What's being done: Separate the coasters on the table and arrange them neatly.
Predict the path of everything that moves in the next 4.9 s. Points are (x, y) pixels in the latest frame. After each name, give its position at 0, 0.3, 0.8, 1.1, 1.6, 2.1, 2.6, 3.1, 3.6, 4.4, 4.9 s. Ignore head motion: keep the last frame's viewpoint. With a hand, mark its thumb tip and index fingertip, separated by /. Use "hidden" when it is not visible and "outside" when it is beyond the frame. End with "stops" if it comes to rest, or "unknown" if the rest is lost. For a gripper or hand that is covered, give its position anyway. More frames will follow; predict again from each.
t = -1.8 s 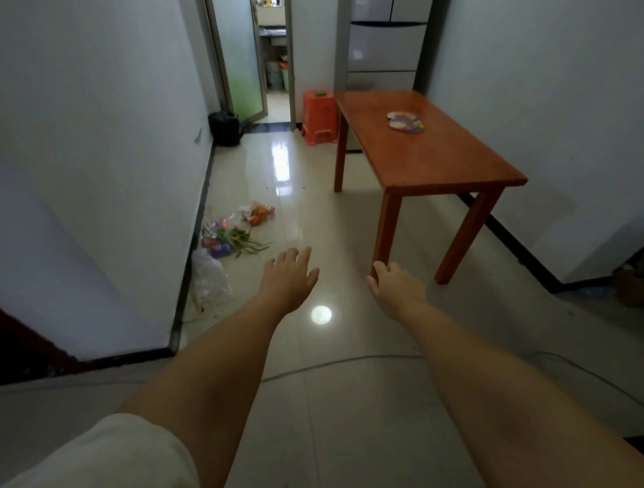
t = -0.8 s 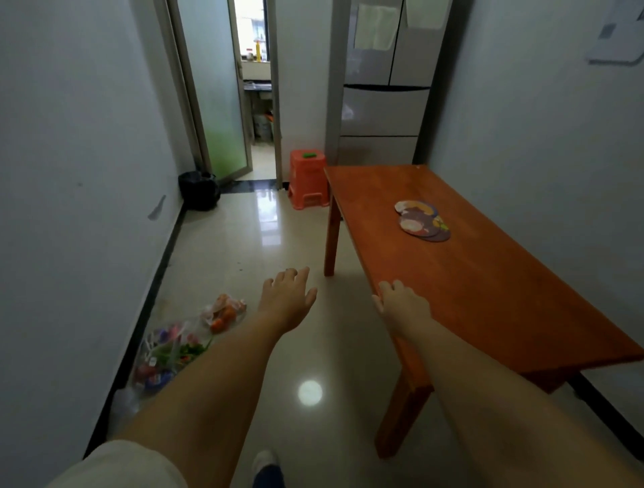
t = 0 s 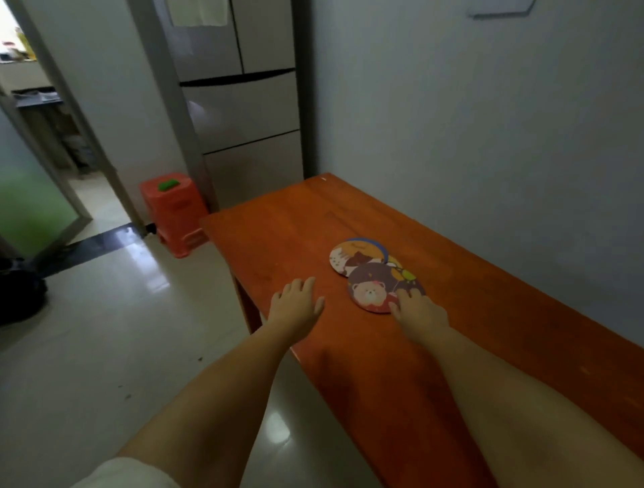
purple coaster with pink bear and balloon: (376, 288) (376, 288) (380, 291) (380, 289) (324, 254) (265, 231) stops
orange Meow cat coaster: (354, 259) (354, 259) (354, 259) (354, 259) (354, 259) (354, 259) (354, 259) (359, 261) (359, 255) (398, 352) (410, 387)
left hand: (323, 294)/(310, 275) (340, 269)/(334, 257) (362, 270)/(363, 263) (365, 268)/(362, 271) (312, 235)/(307, 237) (262, 220)/(254, 216) (280, 222)/(278, 219) (349, 245)/(348, 243) (346, 238)/(345, 242) (394, 316)/(391, 314) (402, 350)/(397, 348)
right hand: (391, 298)/(397, 289) (396, 281)/(405, 280) (398, 290)/(419, 295) (410, 299)/(407, 300) (352, 258)/(349, 257) (284, 234)/(283, 231) (312, 236)/(323, 241) (381, 262)/(394, 267) (383, 261)/(382, 260) (441, 372)/(442, 377) (453, 411)/(453, 414)

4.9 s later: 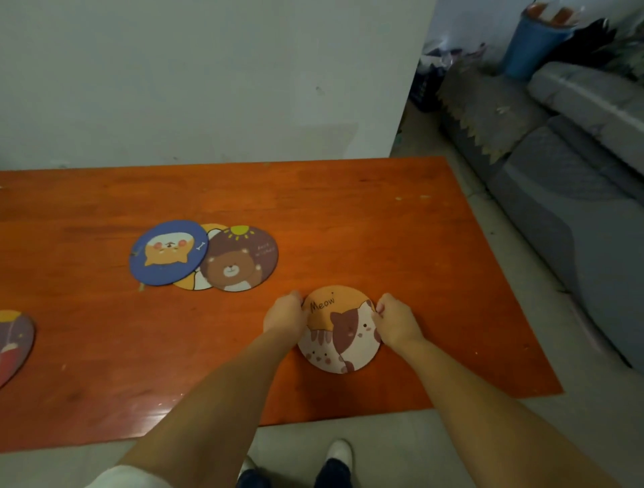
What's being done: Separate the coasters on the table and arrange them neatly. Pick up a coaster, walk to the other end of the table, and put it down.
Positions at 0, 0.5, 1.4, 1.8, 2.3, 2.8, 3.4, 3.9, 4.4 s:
blue shiba dog coaster: (168, 253) (168, 253) (171, 255) (247, 238) (466, 291) (581, 264) (539, 206) (477, 237) (449, 255)
left hand: (305, 306)/(299, 308) (226, 268)/(219, 272) (132, 259)/(137, 265) (211, 226)/(205, 226) (420, 263)/(419, 265) (523, 245)/(534, 247) (503, 210)/(508, 209) (455, 267)/(467, 266) (432, 281)/(414, 297)
right hand: (376, 310)/(379, 313) (302, 262)/(304, 261) (206, 242)/(202, 238) (284, 236)/(285, 236) (512, 300)/(526, 304) (628, 271)/outside (551, 199)/(560, 197) (463, 213)/(465, 210) (436, 231)/(432, 221)

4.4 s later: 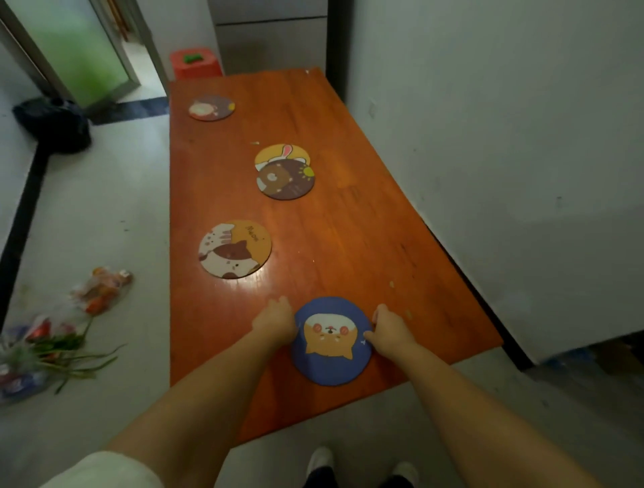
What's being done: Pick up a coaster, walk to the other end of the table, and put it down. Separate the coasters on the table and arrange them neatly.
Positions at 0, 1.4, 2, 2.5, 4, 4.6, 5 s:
blue shiba dog coaster: (331, 340) (346, 307) stops
brown bear and sun coaster: (286, 179) (286, 179) (286, 179) (286, 179) (355, 219) (363, 233) (363, 233)
left hand: (295, 323)/(281, 313) (466, 170)/(461, 167) (386, 134)/(390, 129) (310, 174)/(304, 185) (356, 245)/(358, 244) (352, 239)/(348, 249) (299, 191)/(296, 194)
right hand: (365, 330)/(376, 322) (530, 152)/(527, 154) (422, 105)/(420, 108) (323, 135)/(320, 138) (339, 200)/(339, 196) (338, 196)/(326, 194) (289, 153)/(278, 149)

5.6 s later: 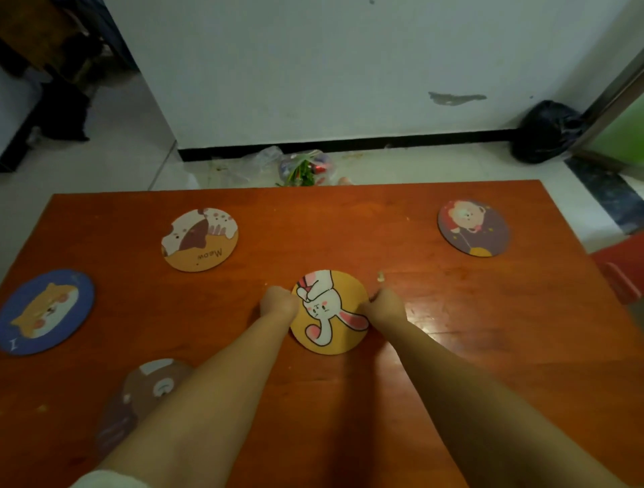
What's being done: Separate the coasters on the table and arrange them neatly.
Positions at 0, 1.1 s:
yellow rabbit coaster: (329, 311) (548, 389)
left hand: (287, 303)/(297, 311) (494, 370)/(510, 374)
right hand: (366, 309)/(379, 304) (578, 373)/(607, 379)

